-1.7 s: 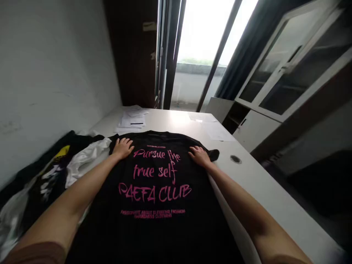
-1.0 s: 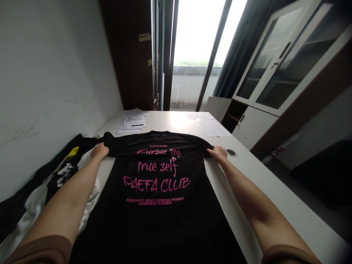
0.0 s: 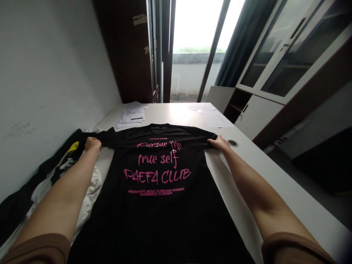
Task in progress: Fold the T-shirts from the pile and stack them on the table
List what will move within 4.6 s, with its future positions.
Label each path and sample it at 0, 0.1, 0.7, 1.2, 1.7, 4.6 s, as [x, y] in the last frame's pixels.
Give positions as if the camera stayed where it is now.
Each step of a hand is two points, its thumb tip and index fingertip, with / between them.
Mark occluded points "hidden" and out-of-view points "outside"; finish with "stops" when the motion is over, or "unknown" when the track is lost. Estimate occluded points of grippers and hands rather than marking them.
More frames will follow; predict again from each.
black T-shirt with pink lettering: [157, 183] [157, 183] [157, 184] [163, 184] [173, 183] [176, 187]
right hand: [209, 139]/[216, 138] [211, 142]/[215, 137] [211, 138]/[217, 136] [214, 141]/[217, 135] [213, 141]/[217, 135] [184, 130]/[184, 129]

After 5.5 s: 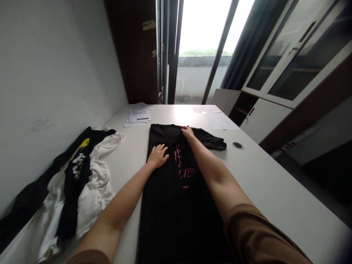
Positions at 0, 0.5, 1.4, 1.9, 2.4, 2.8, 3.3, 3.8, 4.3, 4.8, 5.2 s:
black T-shirt with pink lettering: [180, 185] [182, 186] [181, 185] [181, 185] [170, 185] [165, 183] [160, 185] [159, 185] [162, 185] stops
left hand: [169, 155]/[168, 147] [172, 160]/[172, 151] [206, 213]/[214, 195] [234, 237]/[238, 237] [214, 230]/[215, 228] [178, 241]/[182, 226] [170, 257]/[173, 248] [172, 254]/[174, 246] [177, 260]/[180, 253] [180, 261]/[182, 251] [182, 260]/[182, 250]
right hand: [183, 129]/[181, 127] [198, 135]/[198, 132] [202, 128]/[203, 129] [198, 119]/[199, 119] [162, 125]/[163, 124] [155, 128]/[157, 129] [150, 132]/[149, 132] [153, 126]/[152, 126] [149, 136]/[149, 133] [169, 132]/[172, 131] [177, 133]/[179, 135]

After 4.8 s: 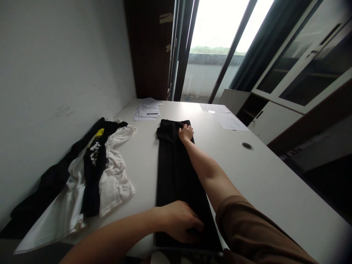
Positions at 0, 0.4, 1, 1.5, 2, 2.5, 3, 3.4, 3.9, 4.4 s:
left hand: [196, 245]/[198, 236] [198, 244]/[198, 236] [205, 249]/[200, 238] [212, 223]/[209, 212] [218, 220]/[216, 217] [218, 220]/[215, 217] [217, 212]/[217, 196] [220, 235]/[222, 211] [198, 241]/[209, 223] [150, 206]/[169, 199]
right hand: [181, 129]/[184, 127] [188, 130]/[189, 132] [192, 126]/[193, 129] [188, 129]/[191, 129] [193, 126]/[194, 128] [194, 126]/[193, 127] [193, 127]/[195, 125] [185, 134]/[187, 129] [188, 144]/[186, 141] [213, 205]/[201, 190]

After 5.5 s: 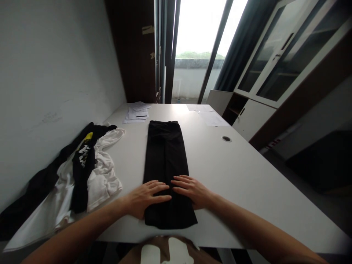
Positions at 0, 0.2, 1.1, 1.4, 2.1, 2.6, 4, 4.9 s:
black T-shirt with pink lettering: [167, 169] [168, 170] [167, 184] [167, 171] [165, 157] stops
left hand: [151, 219]/[172, 200] [152, 219]/[170, 206] [142, 211]/[163, 215] [148, 150]/[155, 156] [154, 132]/[160, 137] [156, 134]/[155, 134] [171, 163]/[173, 154] [166, 164]/[167, 154]
right hand: [186, 207]/[173, 192] [183, 207]/[173, 194] [190, 221]/[194, 225] [182, 157]/[177, 159] [174, 133]/[173, 134] [175, 134]/[175, 132] [171, 139]/[173, 134] [170, 152]/[169, 145]

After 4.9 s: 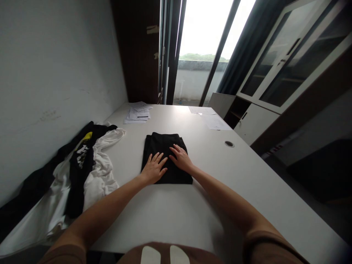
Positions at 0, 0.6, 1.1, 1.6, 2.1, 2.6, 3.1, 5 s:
black T-shirt with pink lettering: [166, 158] [166, 158] [166, 158] [166, 158] [180, 156] [226, 150] [228, 151] [234, 152]
left hand: [167, 168]/[168, 158] [156, 169]/[154, 158] [155, 169]/[154, 157] [155, 169]/[154, 157] [151, 163]/[152, 156] [154, 166]/[155, 159] [152, 165]/[153, 158] unknown
right hand: [171, 155]/[170, 147] [181, 164]/[184, 154] [180, 154]/[183, 149] [175, 149]/[180, 140] [192, 144]/[187, 138] [234, 140]/[231, 136] [203, 149]/[205, 144] [248, 152]/[250, 149]

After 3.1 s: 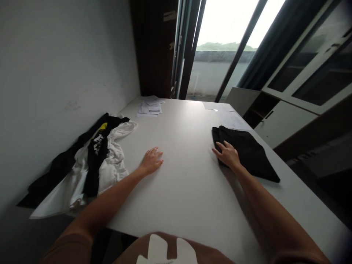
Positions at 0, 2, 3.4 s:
black T-shirt with pink lettering: [245, 153] [252, 155] [259, 158]
crumpled white T-shirt: [114, 156] hidden [158, 163]
right hand: [216, 148]/[219, 143] [270, 156]/[273, 153] [185, 136]/[185, 137]

